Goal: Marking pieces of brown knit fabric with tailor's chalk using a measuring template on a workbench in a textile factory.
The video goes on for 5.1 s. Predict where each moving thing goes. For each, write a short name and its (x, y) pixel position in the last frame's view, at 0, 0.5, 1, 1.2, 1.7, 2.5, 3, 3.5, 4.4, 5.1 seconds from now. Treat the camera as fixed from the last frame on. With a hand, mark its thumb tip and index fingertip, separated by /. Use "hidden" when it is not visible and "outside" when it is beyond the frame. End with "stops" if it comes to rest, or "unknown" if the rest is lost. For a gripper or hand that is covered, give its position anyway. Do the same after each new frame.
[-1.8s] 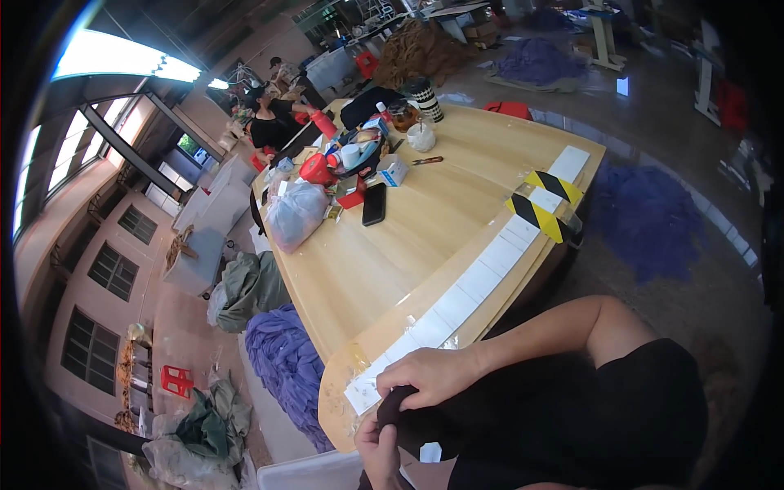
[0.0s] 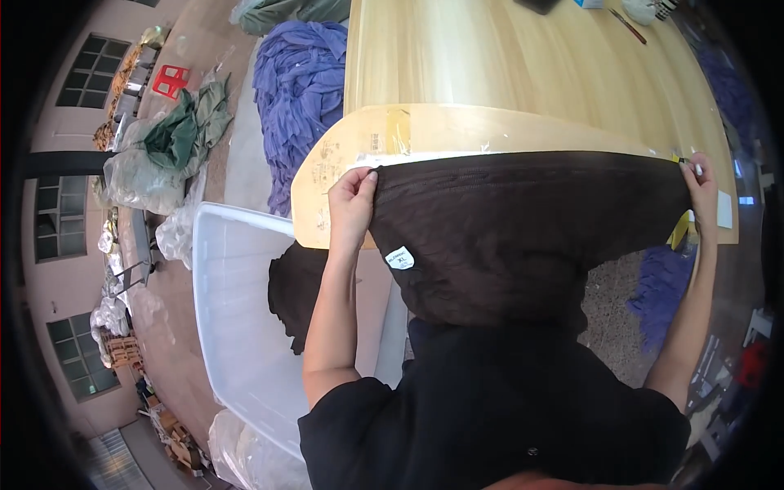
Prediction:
brown knit garment: (502, 227) (510, 231) (546, 229) (552, 204) (568, 202) (558, 203) (531, 209) (506, 209) (483, 234) (483, 232)
white tailor's chalk pencil: (696, 168) (683, 173) (675, 187) (671, 177) (684, 180) (668, 190) (642, 179) (603, 167) (515, 157) (460, 149)
left hand: (374, 173)/(379, 172) (376, 179)/(374, 181) (550, 192)/(561, 177) (649, 229)/(663, 200) (649, 229)/(659, 202) (653, 239)/(664, 208) (652, 236)/(661, 215) (654, 244)/(664, 209) (663, 243)/(670, 208) (677, 238)/(681, 203)
right hand: (685, 166)/(689, 162) (672, 185)/(675, 170) (664, 193)/(669, 181) (660, 188)/(665, 174) (686, 179)/(680, 173) (664, 194)/(664, 189) (641, 180)/(641, 178) (599, 171)/(599, 165) (511, 164)/(511, 160) (459, 156)/(457, 153)

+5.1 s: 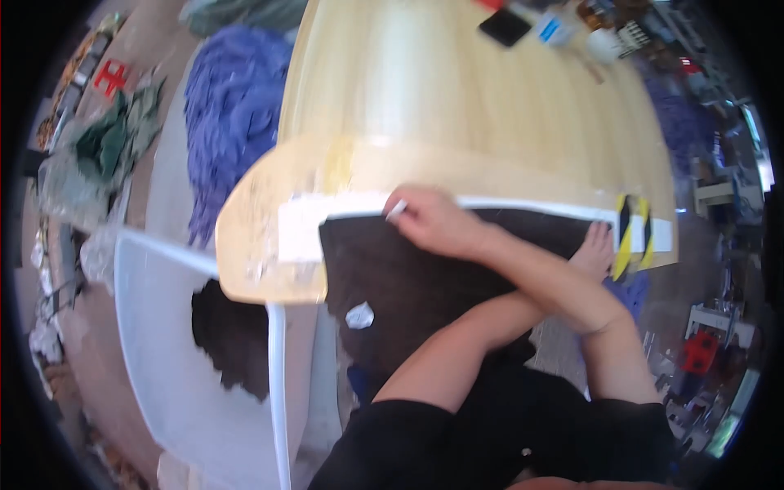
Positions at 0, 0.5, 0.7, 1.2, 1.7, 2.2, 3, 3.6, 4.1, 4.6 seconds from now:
brown knit garment: (410, 282) (475, 274) (457, 244) (489, 340) (603, 314) (527, 195) (574, 191) (642, 148) (568, 121) (533, 64)
white tailor's chalk pencil: (397, 209) (528, 208) (461, 264) (481, 280) hidden (400, 172) (543, 209) (721, 201) (682, 161) (656, 185)
left hand: (607, 274)/(611, 243) (434, 294)/(412, 289) (343, 313)/(336, 294) (426, 364)/(426, 333) (460, 368)/(461, 338) (429, 313)/(415, 308) (481, 216)/(500, 217) unknown
right hand: (396, 217)/(393, 214) (506, 228)/(499, 206) (450, 304)/(443, 278) (471, 326)/(445, 301) unknown

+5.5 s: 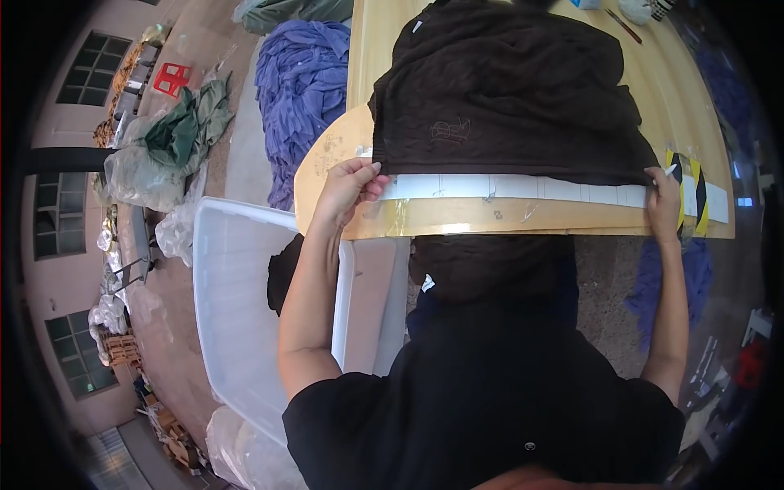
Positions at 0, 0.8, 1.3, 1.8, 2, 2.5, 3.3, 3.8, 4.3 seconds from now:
brown knit garment: (508, 104) (512, 92) (525, 82) (541, 98) (547, 91) (549, 82) (534, 82) (525, 79) (528, 77)
white tailor's chalk pencil: (669, 171) (649, 169) (642, 154) (649, 162) (650, 168) (655, 172) stops
left hand: (377, 165)/(381, 170) (380, 163)/(376, 168) (324, 186)/(321, 183) (342, 187)/(340, 180) (362, 167)/(365, 158) (550, 109)/(551, 102) (566, 132)/(567, 122) stops
right hand: (656, 187)/(651, 171) (638, 188)/(640, 173) (631, 171)/(635, 163) (635, 177)/(640, 169) (638, 181)/(642, 171) (643, 186)/(645, 173) stops

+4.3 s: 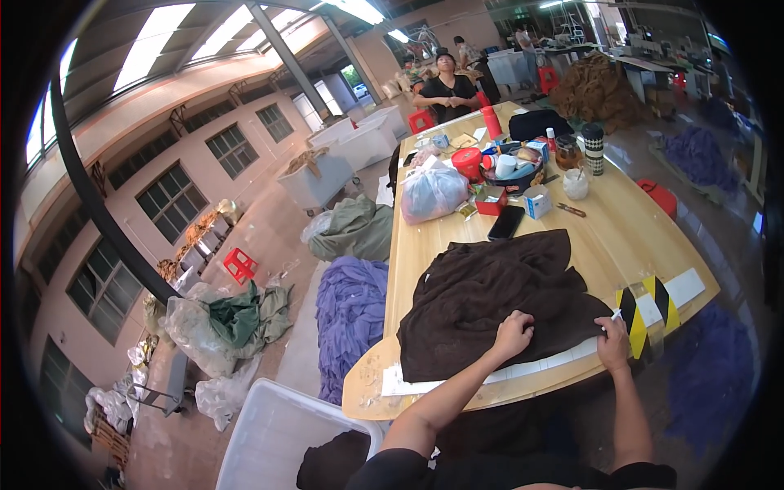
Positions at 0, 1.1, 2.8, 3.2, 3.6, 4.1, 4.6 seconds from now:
brown knit garment: (496, 300) (498, 306) (512, 317) (496, 307) stops
white tailor's chalk pencil: (614, 316) (618, 320) (625, 296) (616, 312) (613, 299) stops
left hand: (531, 329)/(531, 322) (542, 343)/(532, 317) (610, 362)/(614, 339) (608, 390)/(613, 347) (591, 368)/(606, 339) unknown
right hand: (606, 334)/(601, 324) (608, 337)/(605, 321) (612, 327)/(612, 300) (609, 331)/(611, 305) (605, 324)/(609, 299) (605, 326)/(611, 303) (608, 327)/(613, 304)

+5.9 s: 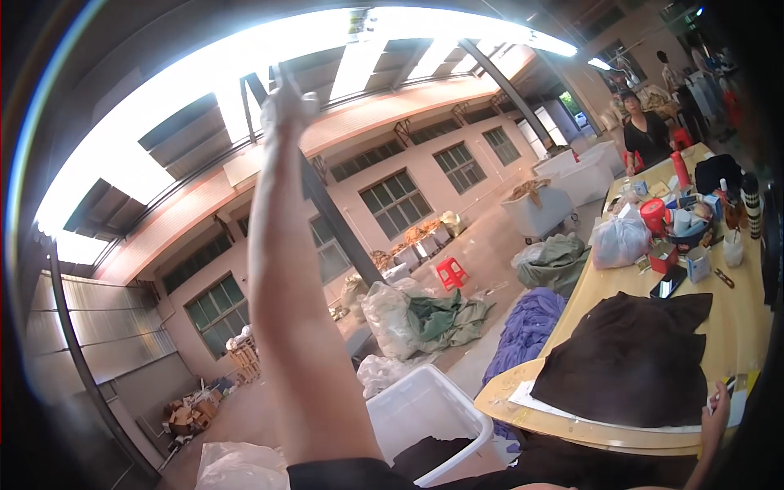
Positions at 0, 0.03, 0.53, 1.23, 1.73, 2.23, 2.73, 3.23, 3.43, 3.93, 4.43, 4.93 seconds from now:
left hand: (328, 103)/(298, 73) (293, 96)/(254, 66) (295, 85)/(256, 63) (348, 109)/(313, 81) (386, 143)/(354, 113) (422, 193)/(401, 159) (549, 319)/(569, 283) (560, 390)/(583, 366) (564, 418)/(585, 389) (566, 445)/(586, 411) (562, 458)/(584, 424) (563, 468)/(587, 435)

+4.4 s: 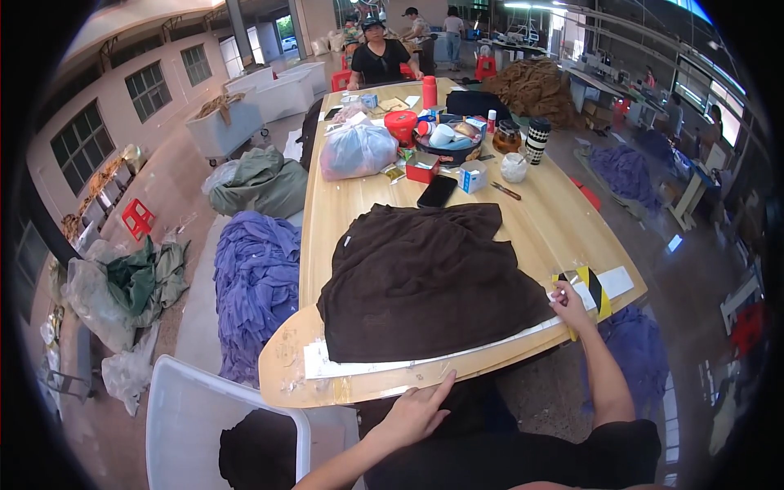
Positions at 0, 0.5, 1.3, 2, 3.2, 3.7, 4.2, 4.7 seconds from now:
white tailor's chalk pencil: (562, 289) (565, 290) (565, 291) (563, 291) hidden hidden hidden (605, 76)
left hand: (447, 413)/(451, 373) (458, 420)/(461, 380) (457, 420)/(463, 385) (458, 426)/(461, 397) (446, 420)/(447, 395) (448, 418)/(450, 393) (448, 425)/(450, 401) (446, 426)/(449, 403)

